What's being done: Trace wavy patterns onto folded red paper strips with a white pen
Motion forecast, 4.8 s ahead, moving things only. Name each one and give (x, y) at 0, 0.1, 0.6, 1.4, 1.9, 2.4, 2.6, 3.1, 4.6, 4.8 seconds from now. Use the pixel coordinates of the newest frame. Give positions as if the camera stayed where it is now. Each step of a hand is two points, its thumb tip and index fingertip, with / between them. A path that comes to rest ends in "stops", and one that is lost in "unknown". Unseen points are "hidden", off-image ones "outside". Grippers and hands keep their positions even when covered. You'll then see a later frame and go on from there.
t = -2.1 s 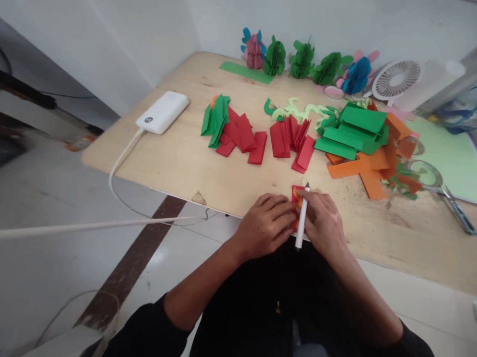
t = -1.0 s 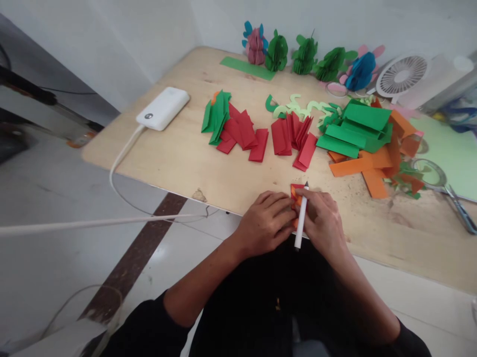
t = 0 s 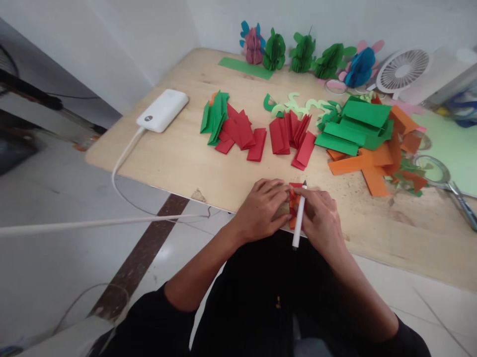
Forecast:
left hand: (292, 216)/(292, 201) (292, 215)/(292, 201) (289, 194)/(291, 182) (293, 191)/(291, 184) (287, 209)/(288, 202) (290, 206)/(288, 204) stops

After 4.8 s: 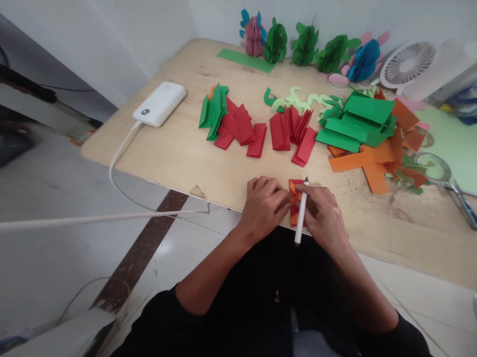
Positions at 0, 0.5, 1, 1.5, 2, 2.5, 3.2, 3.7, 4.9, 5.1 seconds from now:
white pen: (302, 212) (301, 212) (301, 213) (305, 225) (302, 226) (301, 226) (301, 225) (300, 225) (306, 227) (339, 219)
left hand: (290, 201)/(288, 202) (290, 201)/(288, 202) (290, 201)/(288, 202) (292, 201)/(288, 203) (289, 200)/(288, 201) (289, 207)/(295, 200) (290, 208)/(294, 198) (291, 211)/(294, 199) (294, 218)/(295, 197) (294, 217)/(296, 198)
right hand: (302, 202)/(292, 190) (302, 202)/(293, 190) (302, 202)/(293, 190) (304, 209)/(295, 199) (307, 208)/(293, 202) (306, 209)/(292, 201) (306, 209)/(293, 201) (305, 210)/(291, 201) (304, 210)/(294, 200) (311, 199)/(303, 190)

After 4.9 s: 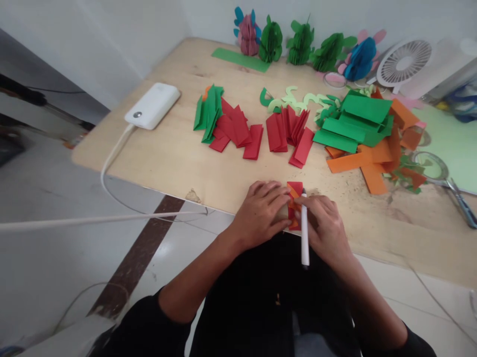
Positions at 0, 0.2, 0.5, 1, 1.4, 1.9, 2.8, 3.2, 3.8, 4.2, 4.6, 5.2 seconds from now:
white pen: (305, 230) (338, 222) (334, 192) (327, 189) (325, 190) (325, 194) (335, 213) (337, 219) (338, 225) (338, 224) (341, 219) (340, 220)
right hand: (302, 213)/(292, 203) (309, 202)/(301, 192) (303, 184)/(299, 183) (297, 182)/(296, 184) (296, 183)/(294, 184) (298, 186)/(294, 186) (306, 200)/(304, 200) (309, 205)/(306, 205) (309, 209)/(306, 209) stops

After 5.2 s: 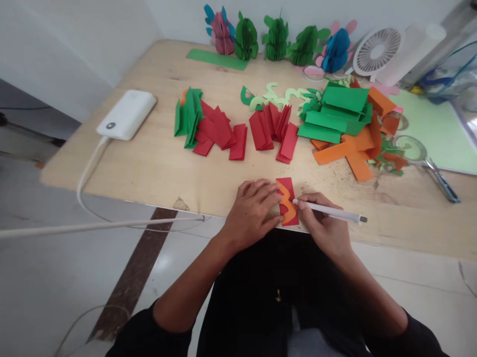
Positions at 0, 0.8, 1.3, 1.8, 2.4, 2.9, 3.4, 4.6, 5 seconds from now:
white pen: (329, 210) (329, 210) (331, 213) (331, 215) (317, 234) (295, 219) (294, 220) (337, 208) (333, 203)
right hand: (299, 204)/(298, 205) (299, 203)/(297, 203) (301, 206)/(299, 206) (302, 207)/(301, 207) (299, 213)/(291, 203) (291, 206)/(288, 195) (293, 206)/(287, 194) (308, 199)/(302, 196) (305, 197)/(302, 201)

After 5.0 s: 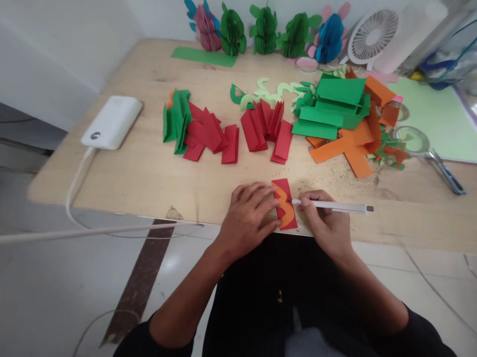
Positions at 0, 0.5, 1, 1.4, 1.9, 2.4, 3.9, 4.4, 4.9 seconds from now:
white pen: (332, 205) (329, 205) (331, 209) (335, 213) (339, 219) (347, 226) (330, 236) (338, 231) (340, 229)
right hand: (302, 199)/(299, 204) (301, 201)/(298, 205) (303, 203)/(299, 207) (305, 206)/(303, 210) (308, 211)/(305, 214) (312, 216)/(309, 218) (300, 228)/(297, 233) (306, 224)/(304, 230) (308, 222)/(306, 227)

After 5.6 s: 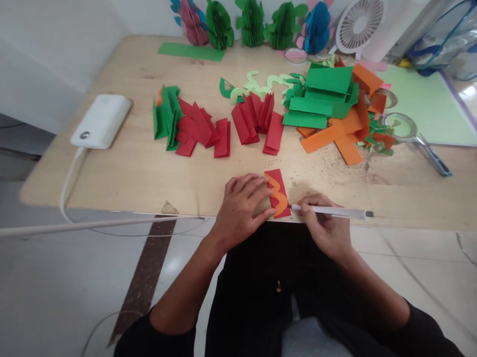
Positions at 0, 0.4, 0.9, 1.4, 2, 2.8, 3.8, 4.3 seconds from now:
white pen: (331, 210) (331, 210) (330, 209) (328, 208) (327, 207) (312, 223) (312, 211) (310, 208)
right hand: (302, 205)/(299, 211) (301, 204)/(300, 210) (301, 202)/(299, 206) (300, 200)/(298, 204) (299, 200)/(298, 203) (289, 210)/(280, 201) (285, 201)/(281, 200) (282, 200)/(279, 201)

